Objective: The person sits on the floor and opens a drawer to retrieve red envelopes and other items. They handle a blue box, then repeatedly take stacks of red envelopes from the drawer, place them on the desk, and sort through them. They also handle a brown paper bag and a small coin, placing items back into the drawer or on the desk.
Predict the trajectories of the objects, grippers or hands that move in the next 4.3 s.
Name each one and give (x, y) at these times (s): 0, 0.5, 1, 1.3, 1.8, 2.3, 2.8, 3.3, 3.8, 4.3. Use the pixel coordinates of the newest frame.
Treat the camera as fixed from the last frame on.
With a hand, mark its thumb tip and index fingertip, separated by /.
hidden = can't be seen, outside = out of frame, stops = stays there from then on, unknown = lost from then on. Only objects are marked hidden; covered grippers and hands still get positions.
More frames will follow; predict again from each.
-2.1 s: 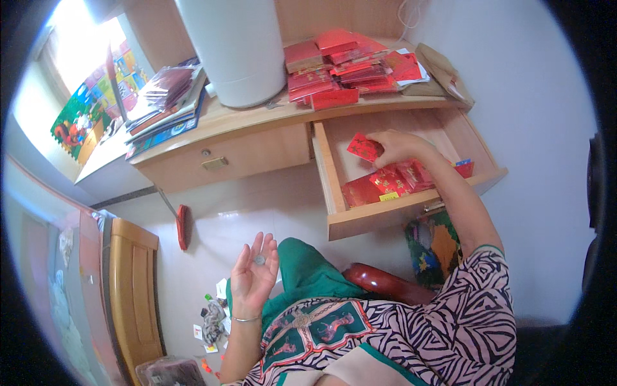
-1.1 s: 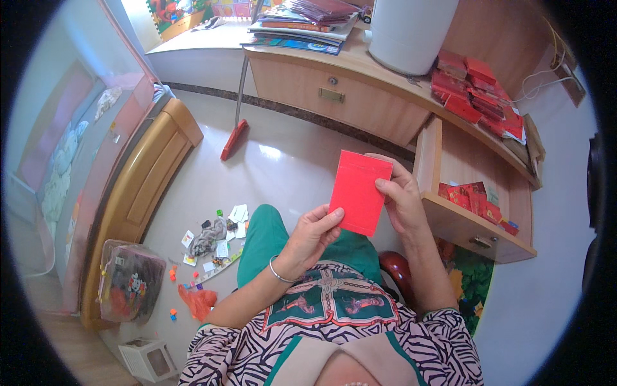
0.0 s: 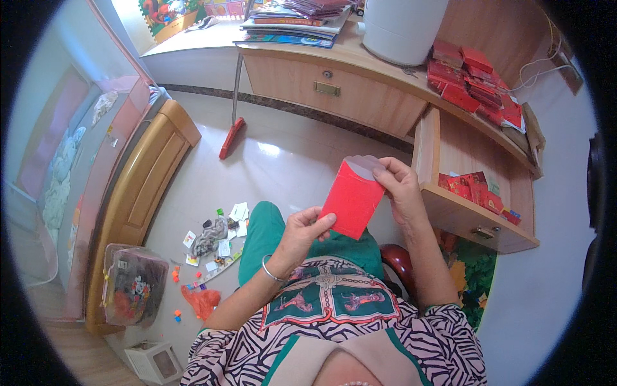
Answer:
small red envelope: (353, 200) (324, 208) (323, 211) (322, 216) (326, 220) (325, 209) (325, 211) (336, 214) (343, 216) (344, 216)
black printed card: hidden hidden hidden (327, 215) (324, 215) (327, 206) (337, 209) (358, 199) (370, 190) (371, 189)
left hand: (330, 213)/(333, 214) (290, 190)/(327, 203) (300, 195)/(315, 204) (302, 195)/(323, 205) (298, 193)/(332, 205) (297, 192)/(324, 202) (300, 195)/(322, 205) (307, 198)/(333, 202) (316, 201)/(342, 205) (316, 202)/(343, 205)
right hand: (375, 169)/(370, 166) (342, 211)/(337, 202) (341, 213)/(345, 208) (337, 209)/(342, 205) (349, 216)/(349, 207) (339, 246)/(335, 220) (346, 235)/(341, 214) (380, 199)/(375, 194) (388, 182)/(389, 177) (390, 180)/(391, 175)

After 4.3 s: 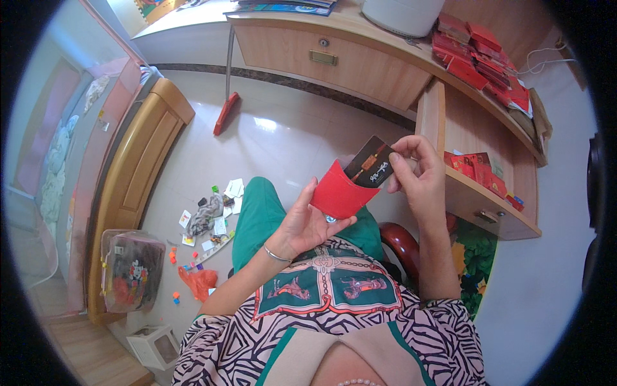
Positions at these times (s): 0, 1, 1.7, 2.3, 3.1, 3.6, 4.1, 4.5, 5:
small red envelope: (341, 193) (338, 188) (350, 181) (352, 180) (358, 183) (361, 183) (361, 183) (369, 161) (416, 107)
small silver coin: (331, 219) (332, 217) (336, 220) (338, 220) (342, 225) hidden hidden hidden hidden
left hand: (311, 177)/(341, 181) (305, 175)/(343, 178) (332, 192)/(358, 200) (339, 200)/(358, 202) (345, 203)/(363, 206) (350, 206)/(363, 204) (349, 207)/(362, 203) (339, 203)/(353, 198) (295, 197)/(302, 183)
right hand: (392, 154)/(393, 149) (355, 189)/(359, 176) (377, 159)/(373, 150) (369, 167)/(375, 149) (379, 163)/(385, 156) (382, 164)/(387, 162) (385, 165)/(383, 154) (385, 159)/(379, 157) (433, 112)/(424, 111)

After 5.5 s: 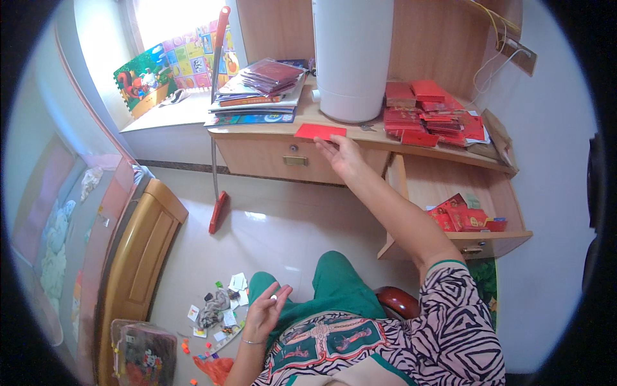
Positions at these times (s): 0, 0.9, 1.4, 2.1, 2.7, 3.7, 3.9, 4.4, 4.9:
folded green banknote: (473, 202) (473, 202) (473, 202) (469, 202) (475, 183) (336, 264) (341, 264) (324, 268) (325, 268)
bunch of red and gold envelopes: (468, 218) (468, 218) (468, 218) (468, 218) (468, 218) (468, 218) (461, 225) (455, 234) (469, 197)
left hand: (274, 300)/(277, 283) (255, 295)/(259, 285) (249, 304)/(246, 292) (273, 293)/(274, 280) (279, 290)/(278, 277) (331, 258)/(332, 252) (331, 263)/(327, 251) (309, 246)/(326, 251) (325, 251)/(327, 253)
right hand: (330, 135)/(329, 135) (374, 178)/(371, 178) (466, 192)/(465, 181) (468, 211)/(470, 201) (467, 193)/(468, 188) (442, 201)/(438, 190) (441, 217)/(437, 202) (463, 234)/(464, 222) (479, 203)/(480, 194)

